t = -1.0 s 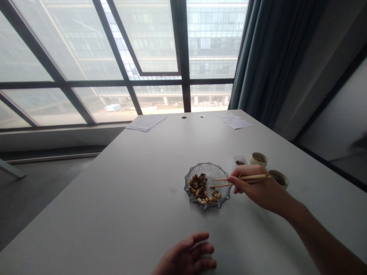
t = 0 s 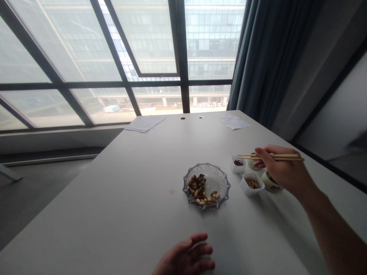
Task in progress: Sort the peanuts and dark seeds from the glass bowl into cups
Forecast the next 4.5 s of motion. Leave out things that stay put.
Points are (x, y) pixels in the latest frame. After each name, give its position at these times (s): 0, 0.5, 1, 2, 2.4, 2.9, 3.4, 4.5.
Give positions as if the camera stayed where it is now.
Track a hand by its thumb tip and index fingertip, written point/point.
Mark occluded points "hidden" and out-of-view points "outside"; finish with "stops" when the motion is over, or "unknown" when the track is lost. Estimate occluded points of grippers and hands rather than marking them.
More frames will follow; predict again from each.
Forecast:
pair of wooden chopsticks: (271, 157) (240, 182) (267, 163) (236, 180) (272, 160) (256, 171) (234, 184) (280, 165)
dark seed: hidden hidden (210, 190) (210, 188) (230, 160) hidden hidden hidden
right hand: (257, 149)/(256, 158) (226, 180)/(232, 191) (249, 155)/(248, 165) (224, 176)/(230, 188) (255, 150)/(253, 160) (239, 166)/(241, 175) (220, 179)/(229, 192) (257, 156)/(257, 164)

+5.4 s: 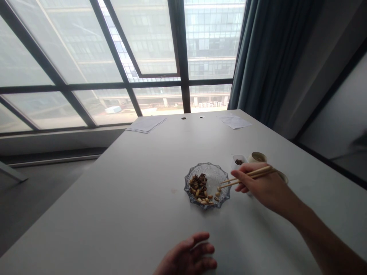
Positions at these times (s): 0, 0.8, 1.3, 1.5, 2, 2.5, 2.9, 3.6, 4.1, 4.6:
pair of wooden chopsticks: (245, 177) (238, 180) (299, 149) (297, 148) (246, 181) (265, 167) (297, 149) (240, 185) (249, 177) (276, 158)
peanut: (218, 189) (215, 186) (258, 152) hidden hidden hidden hidden hidden hidden hidden
peanut: hidden (217, 195) (217, 195) (217, 195) (217, 195) (224, 174) hidden hidden hidden hidden
right hand: (231, 172)/(236, 182) (226, 174)/(234, 188) (282, 139)/(283, 149) (279, 139)/(279, 147) (231, 177)/(236, 187) (247, 161)/(249, 170) (281, 139)/(280, 148) (227, 180)/(231, 192) (235, 168)/(237, 181) (259, 148)/(259, 158)

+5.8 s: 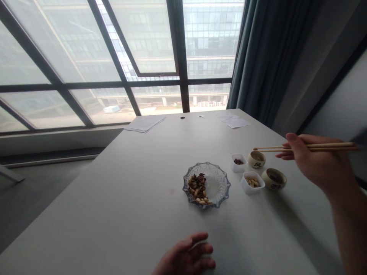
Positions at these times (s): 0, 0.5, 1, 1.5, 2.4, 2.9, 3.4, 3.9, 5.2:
pair of wooden chopsticks: (304, 147) (288, 152) (233, 183) (250, 175) (250, 177) (237, 185) (307, 162) (257, 181) (280, 156)
right hand: (287, 134)/(284, 145) (271, 140)/(270, 149) (219, 177)/(226, 189) (234, 166)/(236, 174) (234, 172)/(238, 183) (223, 177)/(226, 188) (282, 152)/(282, 163) (238, 173)/(242, 186) (263, 146)/(261, 154)

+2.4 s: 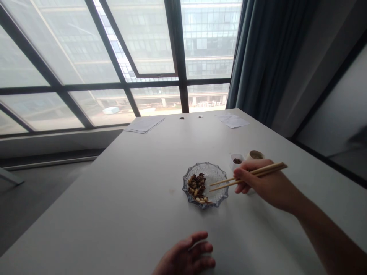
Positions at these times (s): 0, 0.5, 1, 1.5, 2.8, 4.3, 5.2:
pair of wooden chopsticks: (248, 176) (236, 185) (304, 161) (256, 180) (278, 155) (282, 152) (235, 181)
right hand: (232, 171)/(237, 182) (222, 176)/(225, 188) (280, 151)/(280, 162) (237, 173)/(241, 186) (262, 146)/(260, 154) (265, 139)/(263, 149) (221, 176)/(227, 190)

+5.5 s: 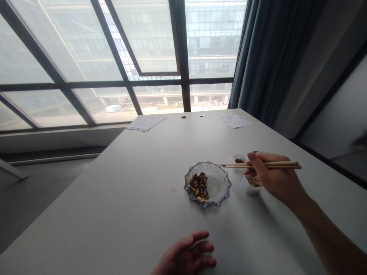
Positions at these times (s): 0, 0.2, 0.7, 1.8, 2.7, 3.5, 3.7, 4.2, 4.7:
pair of wooden chopsticks: (261, 165) (275, 157) (238, 180) (241, 179) (236, 188) (237, 185) (235, 186) (292, 164) (291, 149)
right hand: (246, 155)/(245, 166) (259, 147)/(261, 158) (225, 175)/(230, 185) (228, 171)/(230, 184) (223, 182)/(226, 194) (224, 182)/(229, 191) (224, 179)/(228, 191) (266, 154)/(265, 161) (276, 141)/(276, 149)

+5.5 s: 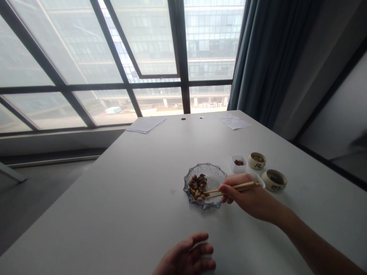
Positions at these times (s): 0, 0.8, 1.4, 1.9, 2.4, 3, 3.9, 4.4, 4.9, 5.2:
pair of wooden chopsticks: (232, 190) (295, 151) (239, 186) (242, 182) (295, 149) (239, 184) (248, 178) (239, 179) (245, 176) (285, 156)
right hand: (218, 187)/(223, 199) (280, 141)/(279, 150) (225, 186)/(227, 193) (228, 175)/(228, 185) (281, 137)/(279, 147) (225, 178)/(228, 189) (233, 168)/(234, 179) (227, 174)/(232, 185) (232, 165)/(232, 175) (267, 142)/(265, 154)

